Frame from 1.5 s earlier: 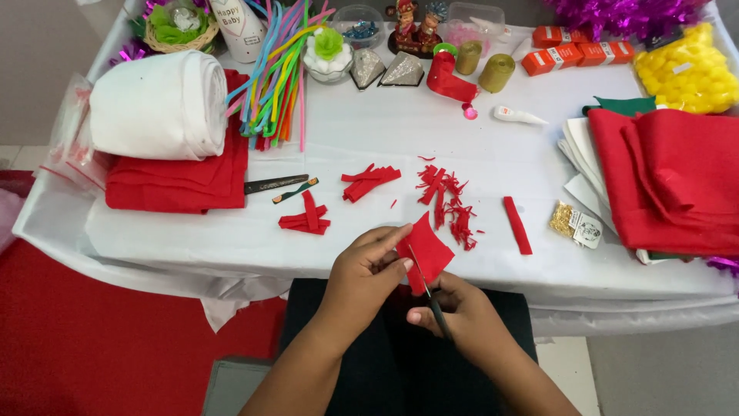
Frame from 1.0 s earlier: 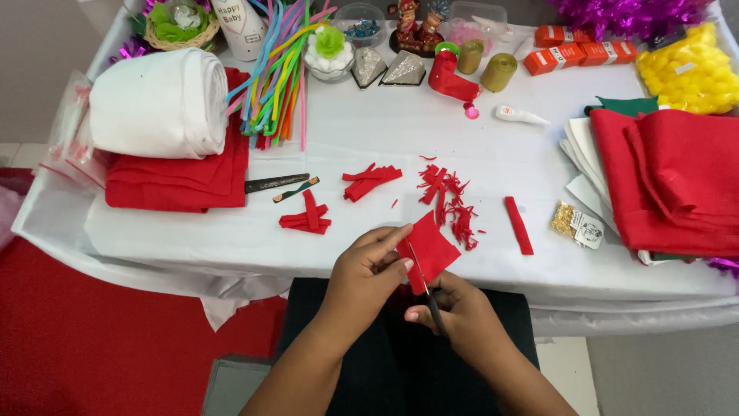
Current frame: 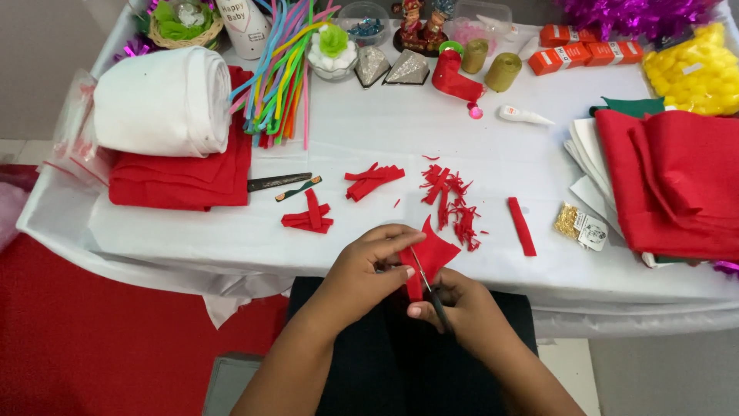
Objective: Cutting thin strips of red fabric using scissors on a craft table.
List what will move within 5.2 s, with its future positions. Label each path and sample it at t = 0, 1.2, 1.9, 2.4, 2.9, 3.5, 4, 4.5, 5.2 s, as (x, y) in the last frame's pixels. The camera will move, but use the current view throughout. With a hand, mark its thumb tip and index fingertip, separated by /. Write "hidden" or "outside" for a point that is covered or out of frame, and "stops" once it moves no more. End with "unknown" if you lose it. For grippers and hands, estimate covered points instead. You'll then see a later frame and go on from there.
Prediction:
black-handled scissors: (431, 294) (431, 278) (420, 286) (456, 284) (447, 306) (445, 298) stops
red felt piece: (431, 253) (416, 235) (416, 235) (418, 236) (425, 231) (430, 237) (427, 235) (434, 241) (441, 252)
red felt strip: hidden (364, 230) (338, 198) (340, 211) stops
left hand: (407, 271)/(425, 236) (359, 222)/(372, 198) (355, 219)/(364, 198) (409, 246)/(420, 220) (418, 255)/(413, 215) (424, 264)/(418, 218) (421, 261)/(415, 216) (426, 267)/(423, 222) (421, 268)/(426, 230)
right hand: (407, 307)/(417, 297) (404, 287)/(413, 270) (399, 300)/(410, 282) (432, 293)/(438, 281) (428, 323)/(434, 312) (423, 312)/(431, 305) (420, 312)/(430, 304) (420, 307)/(431, 300) (422, 308)/(425, 282)

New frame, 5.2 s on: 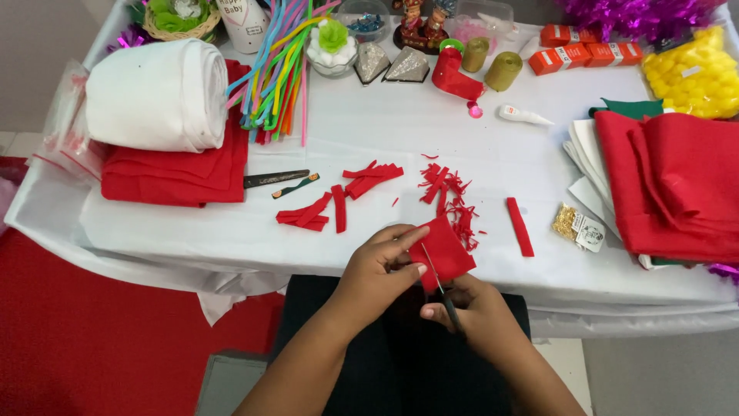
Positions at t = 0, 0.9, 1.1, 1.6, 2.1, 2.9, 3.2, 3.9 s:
black-handled scissors: (443, 294) (443, 290) (440, 281) (435, 253) (460, 274) (452, 280) stops
red felt piece: (442, 252) (447, 259) (445, 252) (448, 219) (428, 208) (431, 222) (430, 225) (436, 230)
left hand: (421, 268)/(427, 229) (425, 278)/(437, 229) (425, 250)/(429, 208) (440, 214)/(446, 196) (428, 220)/(432, 199) (432, 239)/(432, 206) (433, 242)/(432, 208) (434, 251)/(438, 214)
right hand: (422, 308)/(424, 282) (419, 300)/(440, 304) (415, 292)/(443, 304) (408, 252)/(425, 266) (439, 291)/(454, 280) (433, 293)/(444, 287) stops

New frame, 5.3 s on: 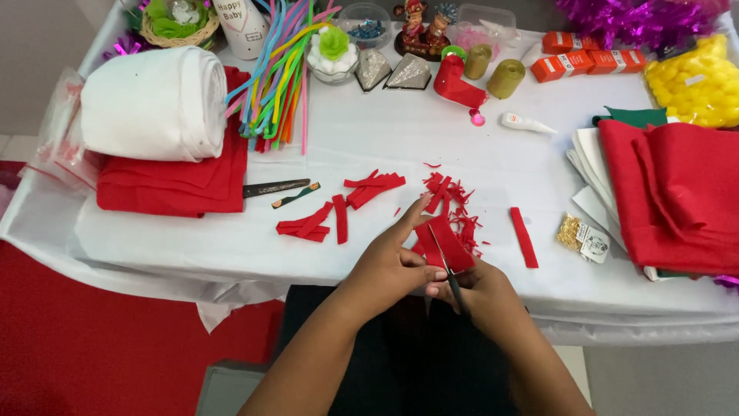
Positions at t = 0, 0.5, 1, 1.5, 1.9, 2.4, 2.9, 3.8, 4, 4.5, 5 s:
black-handled scissors: (450, 275) (446, 283) (456, 253) (495, 251) (495, 247) (487, 248) (486, 247) (442, 230) (457, 233) (456, 249) (449, 251)
red felt piece: (442, 245) (442, 255) (475, 216) stops
red felt strip: hidden hidden (431, 231) (431, 212) (434, 213) (424, 202) (424, 207) (409, 176) (406, 180) (423, 180) (425, 186)
left hand: (440, 275)/(426, 192) (423, 240)/(415, 201) (424, 209)/(420, 204) (420, 203)/(434, 199) (424, 206)/(433, 193) (428, 213)/(435, 192) (422, 208)/(428, 202) (411, 186)/(411, 163) (407, 186)/(412, 174) (435, 198)/(437, 179) (436, 210)/(441, 182)
right hand: (426, 286)/(437, 284) (422, 293)/(442, 295) (432, 259)/(441, 253) (461, 255)/(500, 221) (468, 249)/(504, 216) (454, 247)/(487, 225) (458, 248)/(494, 220) (415, 236)/(427, 203) (435, 240)/(443, 221) (435, 261)/(443, 241) (427, 260)/(435, 244)

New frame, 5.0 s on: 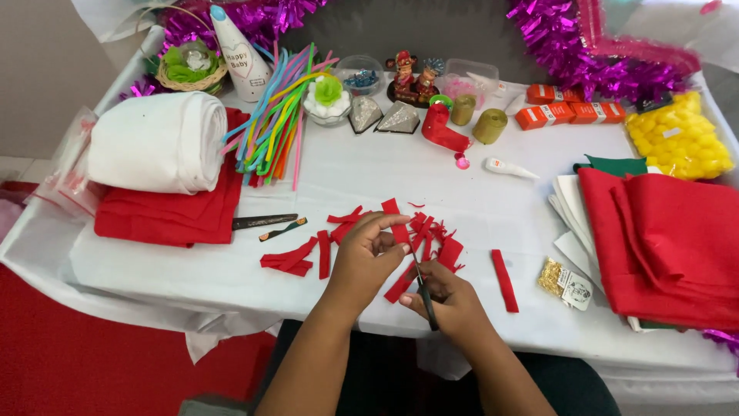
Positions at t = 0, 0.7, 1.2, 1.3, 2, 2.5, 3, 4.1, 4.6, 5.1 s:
black-handled scissors: (423, 289) (423, 288) (421, 288) (421, 288) (425, 288) (426, 287) (428, 284) (435, 282) (451, 273) (437, 283)
red felt strip: (396, 224) (396, 224) (396, 226) (396, 227) (404, 234) (408, 237) (413, 242) (423, 246) (401, 238) (421, 255)
left hand: (406, 248)/(412, 221) (407, 249)/(412, 223) (404, 248)/(397, 203) (402, 248)/(395, 199) (410, 256)/(403, 203) (411, 264)/(406, 208) (417, 268)/(413, 212) (426, 273)/(422, 218) (395, 244)/(394, 209) (415, 257)/(418, 222)
right hand: (400, 297)/(411, 282) (398, 297)/(411, 281) (397, 298)/(411, 282) (396, 298)/(410, 282) (400, 296)/(416, 287) (402, 296)/(415, 278) (407, 290)/(417, 275) (412, 285)/(421, 271) (424, 283)/(431, 262) (413, 293)/(420, 275)

